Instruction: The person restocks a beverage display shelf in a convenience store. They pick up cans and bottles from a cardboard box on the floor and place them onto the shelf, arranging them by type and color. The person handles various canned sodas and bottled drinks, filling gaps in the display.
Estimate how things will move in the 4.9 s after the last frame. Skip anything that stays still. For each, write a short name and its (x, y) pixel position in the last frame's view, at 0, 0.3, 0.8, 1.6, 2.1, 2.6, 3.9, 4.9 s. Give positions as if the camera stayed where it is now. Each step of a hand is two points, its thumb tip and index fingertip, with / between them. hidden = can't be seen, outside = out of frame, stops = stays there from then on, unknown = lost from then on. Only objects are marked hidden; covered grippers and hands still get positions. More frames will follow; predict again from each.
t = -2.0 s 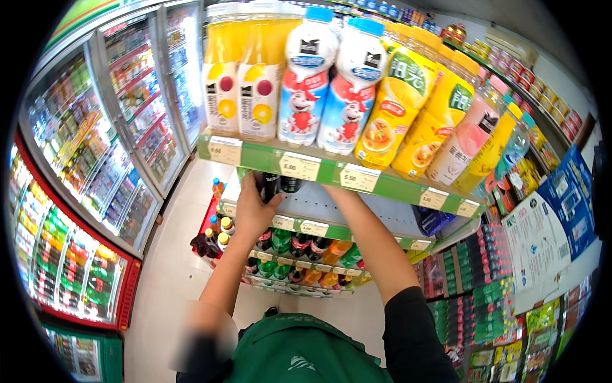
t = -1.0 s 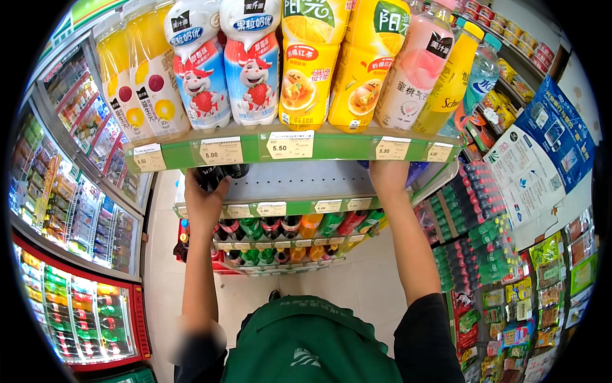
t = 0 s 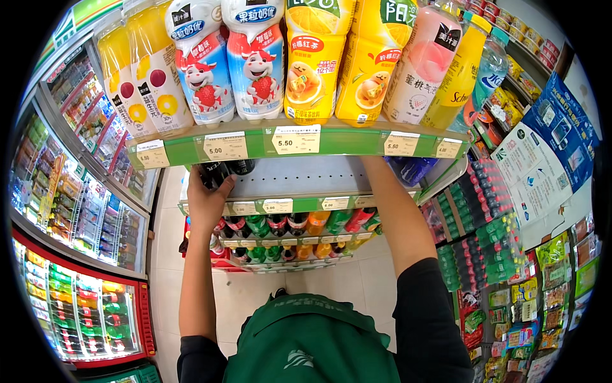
blue drink can: hidden hidden (382, 162) hidden hidden (387, 168) (392, 172) (392, 172)
left hand: (231, 176)/(214, 161) (232, 176)/(214, 160) (291, 165)/(287, 148) (337, 127)/(334, 120) (354, 144)/(351, 134) (370, 144)/(367, 135) (274, 156)/(273, 147) (364, 156)/(360, 147)
right hand: (336, 123)/(337, 117) (337, 127)/(338, 120) (310, 140)/(317, 131) (358, 146)/(362, 137) (383, 141)/(385, 132) (398, 148)/(400, 133) (276, 137)/(281, 134) (359, 176)/(377, 155)

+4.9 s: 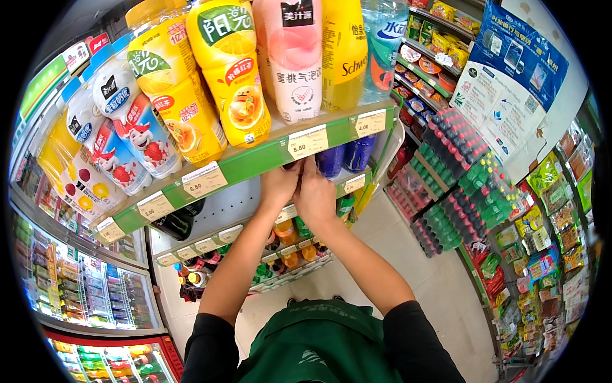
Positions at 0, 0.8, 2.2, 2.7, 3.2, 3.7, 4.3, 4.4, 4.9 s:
black energy drink can: (173, 225) (173, 225) (173, 225) (173, 225) (173, 225) (178, 228) (191, 222) (199, 219) (258, 192)
green energy drink can: hidden hidden (172, 227) (176, 227) hidden hidden hidden (196, 221) (251, 202)
pink energy drink can: (291, 166) (301, 164) (313, 167) (313, 167) (309, 178) (304, 174) stops
left hand: (301, 156)/(295, 148) (304, 165)/(294, 152) (147, 204)/(152, 194) (146, 203)/(155, 193) (148, 204)/(156, 195) (165, 201)/(167, 190) (150, 171)/(160, 162) (155, 171)/(166, 161) (214, 153)/(228, 146)
right hand: (301, 178)/(312, 152) (307, 200)/(304, 181) (221, 156)/(224, 153) (258, 175)/(262, 163) (308, 160)/(314, 137) (178, 235)/(199, 197) (192, 224)/(201, 206) (198, 221)/(207, 205) (253, 196)/(256, 169)

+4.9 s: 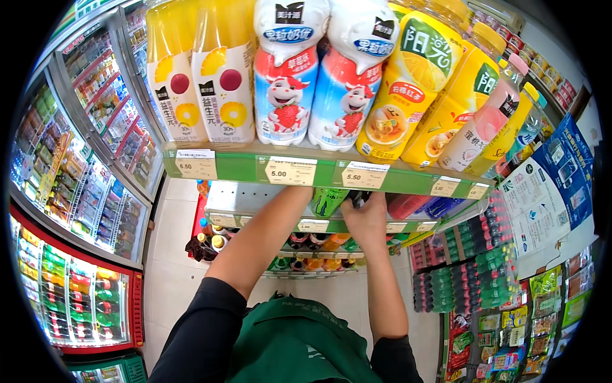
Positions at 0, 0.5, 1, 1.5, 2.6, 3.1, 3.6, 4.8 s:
black energy drink can: (360, 199) (376, 202) (378, 200) (387, 191) stops
green energy drink can: (329, 200) (353, 201) (343, 191) (358, 195) stops
left hand: (316, 137)/(328, 136) (341, 137)/(353, 137) (344, 137)/(359, 141) (324, 279)/(344, 260) outside (246, 368)/(261, 372) (251, 355)/(268, 356) outside
right hand: (348, 199)/(361, 176) (363, 214)/(390, 186) (348, 208)/(378, 190) (338, 303)/(364, 296) outside outside outside outside

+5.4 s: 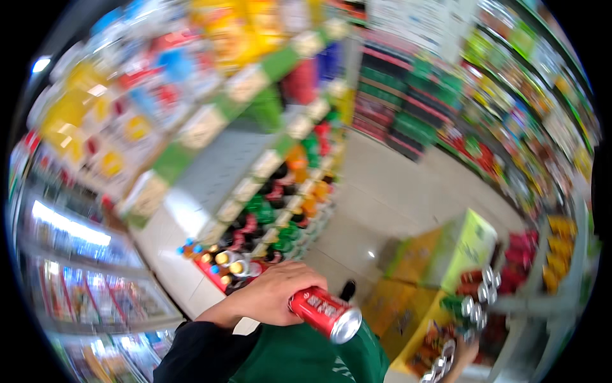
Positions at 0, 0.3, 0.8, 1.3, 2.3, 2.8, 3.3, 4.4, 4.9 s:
red cola can: (324, 313) (223, 284) (153, 250) (149, 255) (169, 198) (166, 190) (167, 195) (154, 179) (145, 193)
red and blue cola can: (459, 337) (427, 323) (245, 210) (162, 187) (145, 185) stops
red and yellow cola can: hidden hidden hidden hidden hidden hidden hidden (442, 340) (434, 313)
left hand: (307, 316)/(324, 289) (234, 271)/(216, 256) (176, 241)/(149, 231) (162, 256)/(154, 244) (199, 191)/(172, 176) (189, 188)/(167, 184) (187, 191)/(162, 185) (168, 179)/(159, 169) (175, 215)/(160, 211)
right hand: (460, 330)/(473, 328) (483, 323)/(500, 324) (295, 190)/(294, 179) (191, 164)/(191, 147) (199, 173)/(199, 167) (191, 182)/(187, 169) (201, 196)/(189, 181) (436, 349)/(455, 338) (448, 317)/(469, 298)

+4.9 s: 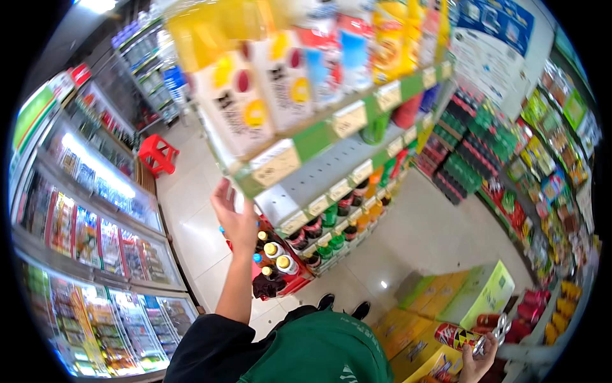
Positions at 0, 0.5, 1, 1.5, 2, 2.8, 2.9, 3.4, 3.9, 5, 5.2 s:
red cola can: (224, 160) (221, 180) (221, 180) (221, 180) (221, 180) (221, 180) (221, 180) (221, 180) (221, 180) (239, 159) (240, 156)
red and blue cola can: (227, 155) (227, 155) (227, 155) (227, 155) (227, 155) (227, 155) (227, 155) (227, 155) (227, 155) (265, 128) (267, 127)
red and yellow cola can: (460, 339) (283, 197) (242, 190) (237, 188) (251, 175) (238, 192) stops
red cola can: (481, 370) (481, 370) (481, 370) (481, 370) (481, 370) (413, 285) (399, 268) (324, 183) (278, 194) (295, 186) (295, 186)
left hand: (247, 193)/(229, 183) (295, 211)/(271, 178) (284, 190)/(259, 178) (270, 189)/(256, 177) (261, 176)/(242, 167) (279, 197)/(254, 184) (274, 203)/(247, 190) (284, 224)/(261, 201) (302, 209)/(270, 190) (245, 165)/(242, 148) (240, 156)/(246, 145)
right hand: (469, 345)/(489, 331) (330, 178)/(343, 150) (274, 174)/(273, 160) (268, 190)/(265, 168) (461, 322)/(474, 314) (474, 364)/(488, 361) (487, 346)/(499, 339) (357, 182)/(366, 148) (297, 188)/(290, 166) (310, 114)/(311, 105) (311, 113)/(312, 103)

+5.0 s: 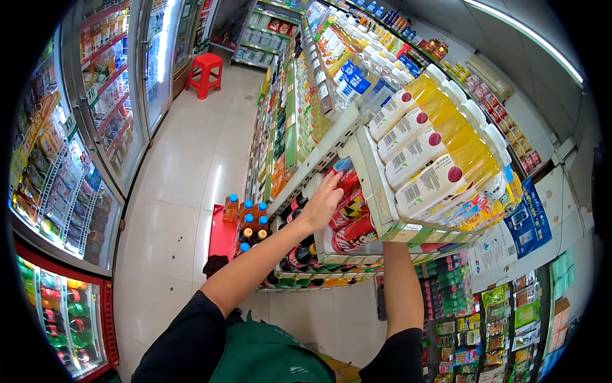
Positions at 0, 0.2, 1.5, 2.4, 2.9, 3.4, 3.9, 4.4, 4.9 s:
red cola can: (348, 186) (347, 183) (337, 172) (337, 172) hidden hidden hidden hidden hidden
red and blue cola can: (342, 167) (342, 167) (365, 239) (345, 226) (324, 230) (299, 169) (292, 167) (313, 234) (301, 218)
red and yellow cola can: (349, 210) (349, 210) (340, 192) (340, 186) hidden hidden hidden hidden hidden
red cola can: (357, 234) (357, 234) (335, 206) (344, 203) hidden hidden hidden hidden hidden
green soda can: outside outside outside outside outside outside outside outside (391, 233)
left hand: (337, 188)/(336, 172) (339, 180)/(338, 171) (348, 222)/(342, 176) (344, 248)/(336, 198) (335, 244)/(327, 205) (317, 214)/(315, 196) (315, 210)/(317, 194) (334, 246)/(332, 223) (334, 242)/(323, 209)
right hand: (384, 192)/(386, 186) (383, 191)/(386, 185) (368, 246)/(378, 229) (348, 245)/(352, 227) (342, 245)/(342, 222) (325, 331)/(345, 313) outside outside (398, 234)/(409, 223)

